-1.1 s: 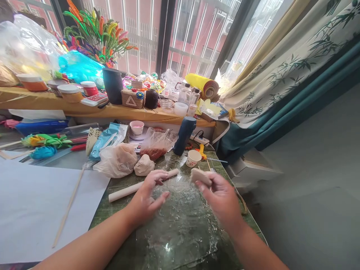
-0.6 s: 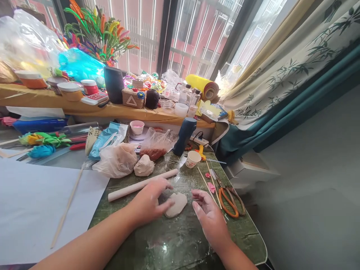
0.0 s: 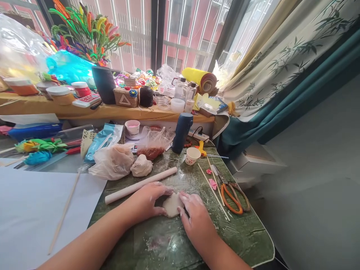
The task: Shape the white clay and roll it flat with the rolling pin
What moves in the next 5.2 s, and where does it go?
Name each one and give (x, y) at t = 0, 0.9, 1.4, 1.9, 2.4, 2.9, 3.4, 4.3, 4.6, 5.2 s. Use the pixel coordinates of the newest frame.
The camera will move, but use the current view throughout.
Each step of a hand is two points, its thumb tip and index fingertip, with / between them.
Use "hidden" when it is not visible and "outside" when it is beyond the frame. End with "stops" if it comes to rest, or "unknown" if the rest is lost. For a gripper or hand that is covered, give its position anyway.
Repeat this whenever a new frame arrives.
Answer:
flattened white clay piece: (173, 205) (174, 206) (174, 207) (171, 205) (174, 207) (175, 192) (172, 193) (159, 195) (160, 203) (162, 205)
left hand: (166, 217)/(174, 194) (184, 230)/(192, 210) (176, 231)/(188, 198) (165, 225)/(176, 197) (169, 225)/(185, 207) (175, 193)/(172, 187) (173, 198)/(171, 185) (164, 192)/(167, 190) (167, 191)/(166, 199) (172, 193)/(170, 202)
right hand: (182, 208)/(176, 196) (194, 198)/(193, 188) (192, 199)/(189, 190) (172, 220)/(174, 198) (177, 220)/(178, 195) (176, 197)/(176, 202) (179, 192)/(171, 195) (169, 183)/(151, 191) (170, 182)/(143, 208) (171, 182)/(149, 204)

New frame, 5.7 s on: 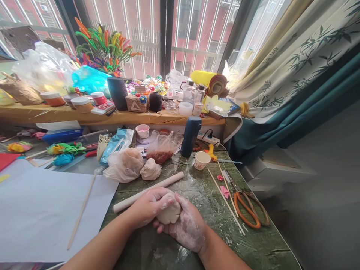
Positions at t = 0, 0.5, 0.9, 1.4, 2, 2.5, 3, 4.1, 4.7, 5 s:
flattened white clay piece: (169, 211) (174, 210) (176, 204) (177, 211) (163, 201) (163, 205) (166, 210) hidden (163, 205) (176, 198)
left hand: (177, 197)/(177, 204) (177, 203)/(180, 197) (175, 198)/(176, 189) (188, 214)/(187, 190) (163, 186)/(172, 192) (161, 182)/(180, 181) (163, 186)/(182, 187) (159, 185)/(176, 180) (162, 186)/(171, 180) (180, 203)/(179, 195)
right hand: (174, 190)/(157, 201) (177, 186)/(161, 197) (182, 182)/(165, 186) (193, 189)/(167, 187) (185, 189)/(171, 184) (158, 221)/(163, 189) (162, 228)/(168, 194) (146, 206)/(154, 180) (169, 203)/(168, 201) (180, 200)/(181, 197)

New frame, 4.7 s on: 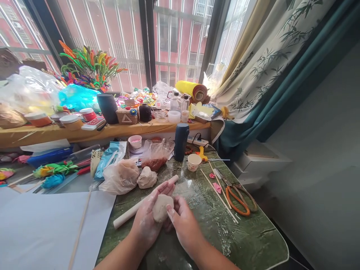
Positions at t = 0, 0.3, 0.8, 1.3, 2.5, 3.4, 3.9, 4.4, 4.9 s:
flattened white clay piece: (163, 208) (174, 199) (186, 196) (189, 196) (179, 206) (178, 206) (182, 210) (182, 203) (179, 207)
left hand: (160, 190)/(168, 183) (178, 203)/(176, 197) (165, 193)/(167, 188) (173, 206)/(173, 190) (171, 204)/(173, 190) (172, 206)/(174, 192) (173, 214)/(177, 208) stops
right hand: (167, 205)/(167, 204) (177, 199)/(178, 198) (184, 201)/(182, 198) (180, 203)/(179, 202) (180, 208)/(179, 213) (182, 211)/(184, 216) (182, 216)/(185, 217) (180, 213)/(178, 208) (178, 213)/(175, 207)

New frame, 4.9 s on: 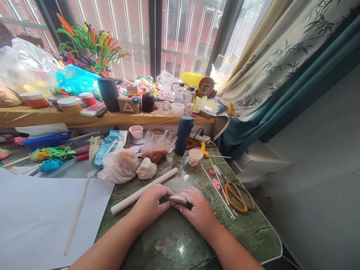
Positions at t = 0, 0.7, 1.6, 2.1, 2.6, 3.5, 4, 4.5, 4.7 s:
left hand: (170, 204)/(175, 201) (169, 203)/(176, 193) (168, 196)/(170, 179) (169, 197)/(172, 182) (171, 201)/(176, 189) (172, 199)/(175, 189) (174, 204)/(176, 189) (171, 196)/(175, 192) (171, 197)/(174, 190)
right hand: (177, 206)/(174, 200) (184, 205)/(178, 205) (183, 203)/(181, 198) (185, 201)/(182, 197) (183, 205)/(179, 194) (183, 202)/(184, 200) (184, 201)/(182, 201) (181, 207)/(179, 198) (186, 197)/(182, 192)

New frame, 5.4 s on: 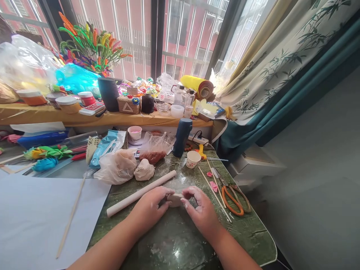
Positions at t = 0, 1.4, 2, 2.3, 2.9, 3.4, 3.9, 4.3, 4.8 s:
flattened white clay piece: (175, 200) (183, 197) (181, 194) (176, 198) (174, 196) (178, 194) (175, 203) (171, 209) (171, 205)
left hand: (169, 203)/(175, 194) (169, 201)/(172, 190) (167, 198)/(170, 188) (168, 198)/(171, 189) (170, 196)/(173, 191) (171, 199)/(173, 190) (168, 194)/(172, 189) (168, 194)/(170, 190) (164, 188)/(166, 188)
right hand: (184, 201)/(182, 193) (179, 200)/(179, 191) (182, 202)/(179, 189) (181, 204)/(176, 193) (178, 203)/(178, 191) (183, 196)/(181, 195) (177, 206)/(174, 199) (176, 200)/(174, 202) (181, 230)/(173, 210)

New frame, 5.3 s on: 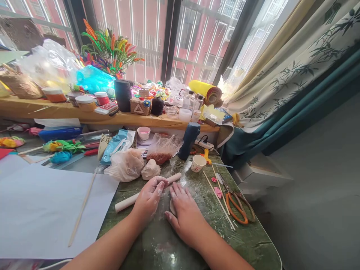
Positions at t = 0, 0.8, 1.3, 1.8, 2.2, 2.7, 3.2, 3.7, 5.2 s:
flattened white clay piece: (174, 207) (179, 205) (179, 202) (178, 212) (173, 214) (178, 212) (183, 204) (179, 211) (180, 212)
left hand: (165, 183)/(168, 185) (177, 226)/(183, 197) (178, 210)/(181, 191) (169, 190)/(172, 186) (170, 190)/(172, 188) (174, 230)/(182, 196) (173, 214)/(184, 190) (172, 196)/(176, 186) (177, 227)/(187, 201)
right hand: (167, 209)/(170, 184) (179, 222)/(180, 195) (182, 209)/(182, 194) (185, 239)/(179, 222) (169, 235)/(171, 198) (180, 217)/(179, 199) (182, 207)/(180, 199) (196, 231)/(189, 212) (187, 223)/(184, 204)

